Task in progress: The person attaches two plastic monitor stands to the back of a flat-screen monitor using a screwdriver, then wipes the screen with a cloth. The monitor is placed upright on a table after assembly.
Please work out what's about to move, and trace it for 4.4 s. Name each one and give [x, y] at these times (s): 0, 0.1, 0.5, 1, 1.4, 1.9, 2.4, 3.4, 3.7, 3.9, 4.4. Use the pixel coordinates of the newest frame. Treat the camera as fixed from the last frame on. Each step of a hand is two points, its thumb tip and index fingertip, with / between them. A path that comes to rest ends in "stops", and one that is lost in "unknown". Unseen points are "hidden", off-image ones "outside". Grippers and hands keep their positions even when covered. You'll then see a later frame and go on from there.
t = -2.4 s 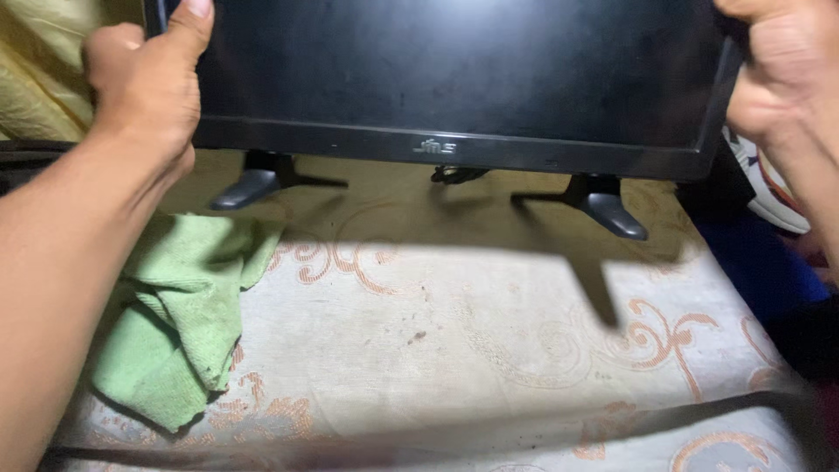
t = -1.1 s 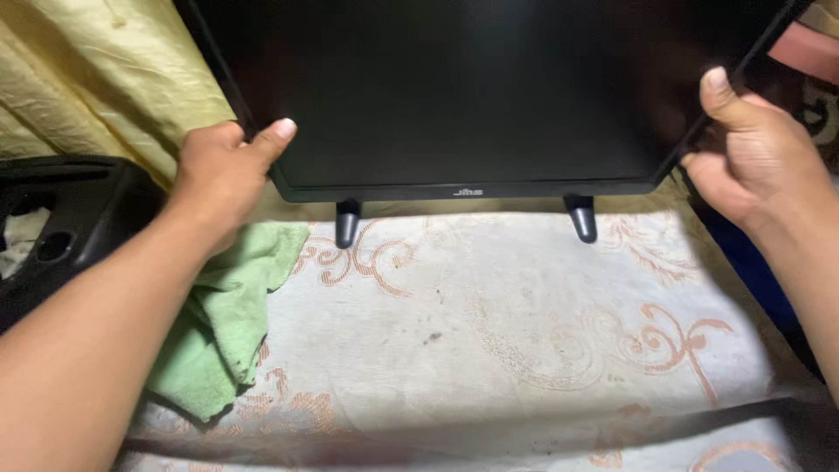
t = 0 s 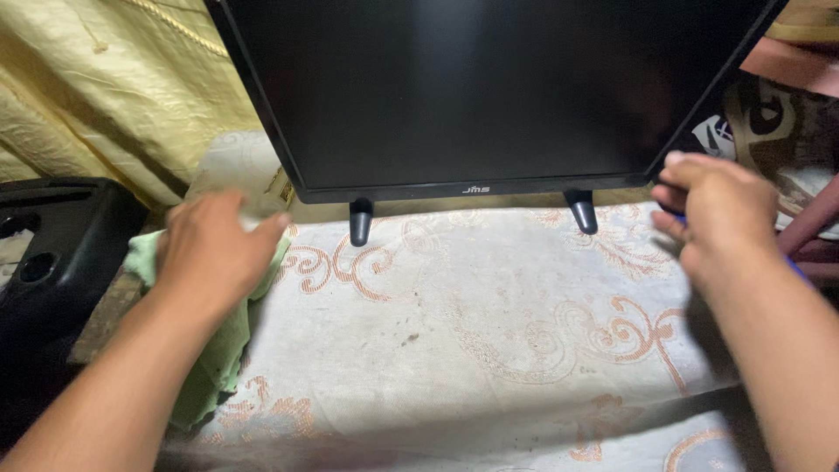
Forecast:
light green cloth: [225, 334] [225, 334] [203, 325] [314, 331] [477, 372] [492, 336] [477, 335] [569, 111] [612, 170] [687, 136] [651, 158]
left hand: [279, 225]/[234, 200] [252, 264]/[205, 235] [180, 310]/[159, 278] [307, 243]/[310, 223] [476, 322]/[450, 280] [460, 287]/[471, 300] [449, 243]/[467, 230] [431, 297]/[418, 295] [421, 303]/[419, 305] [417, 310]/[420, 314] [419, 309]/[424, 313]
right hand: [673, 163]/[671, 160] [660, 191]/[653, 183] [596, 242]/[579, 244] [489, 263]/[440, 282] [489, 283]/[449, 287] [511, 275]/[476, 280] [502, 258]/[446, 258] [580, 131]/[600, 88] [617, 158]/[663, 132] [711, 109]/[778, 82] [657, 154]/[728, 120]

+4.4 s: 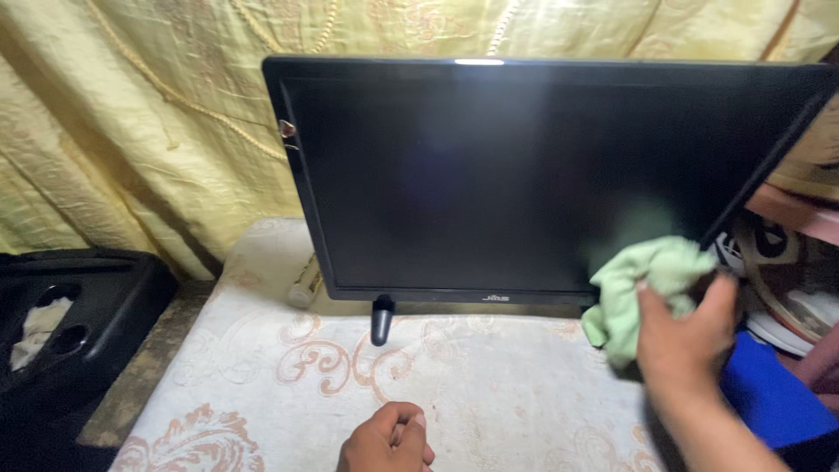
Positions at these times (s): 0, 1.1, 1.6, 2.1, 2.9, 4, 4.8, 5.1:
light green cloth: [636, 288] [419, 295] [373, 261] [405, 318] [346, 287] [481, 375] [436, 405] [389, 381]
left hand: [420, 419]/[424, 423] [395, 306]/[379, 296] [372, 251]/[350, 224] [382, 294]/[366, 275] [318, 267]/[311, 236] [480, 323]/[483, 340] [421, 352]/[420, 349] [333, 347]/[338, 349]
right hand: [641, 285]/[698, 263] [424, 297]/[429, 279] [389, 289]/[378, 228] [454, 315]/[456, 301] [456, 338]/[450, 336] [497, 308]/[494, 298] [446, 356]/[425, 370] [460, 346]/[458, 338]

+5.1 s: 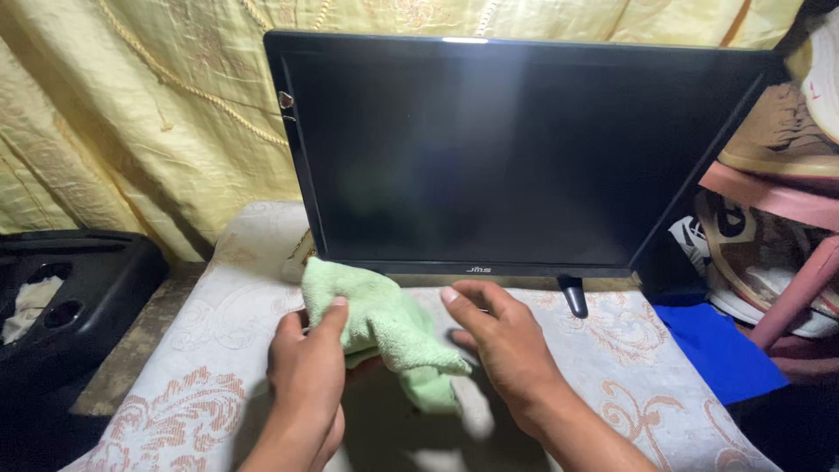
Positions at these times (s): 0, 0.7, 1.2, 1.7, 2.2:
light green cloth: [387, 328] [406, 363] [415, 366] [414, 372] [420, 364]
left hand: [335, 295]/[340, 301] [374, 359]/[341, 365] [390, 362]/[370, 369] [395, 364]/[373, 369] [402, 310]/[347, 301]
right hand: [451, 290]/[450, 291] [471, 324]/[462, 334] [439, 354]/[444, 335] [433, 377]/[435, 343] [471, 306]/[470, 352]

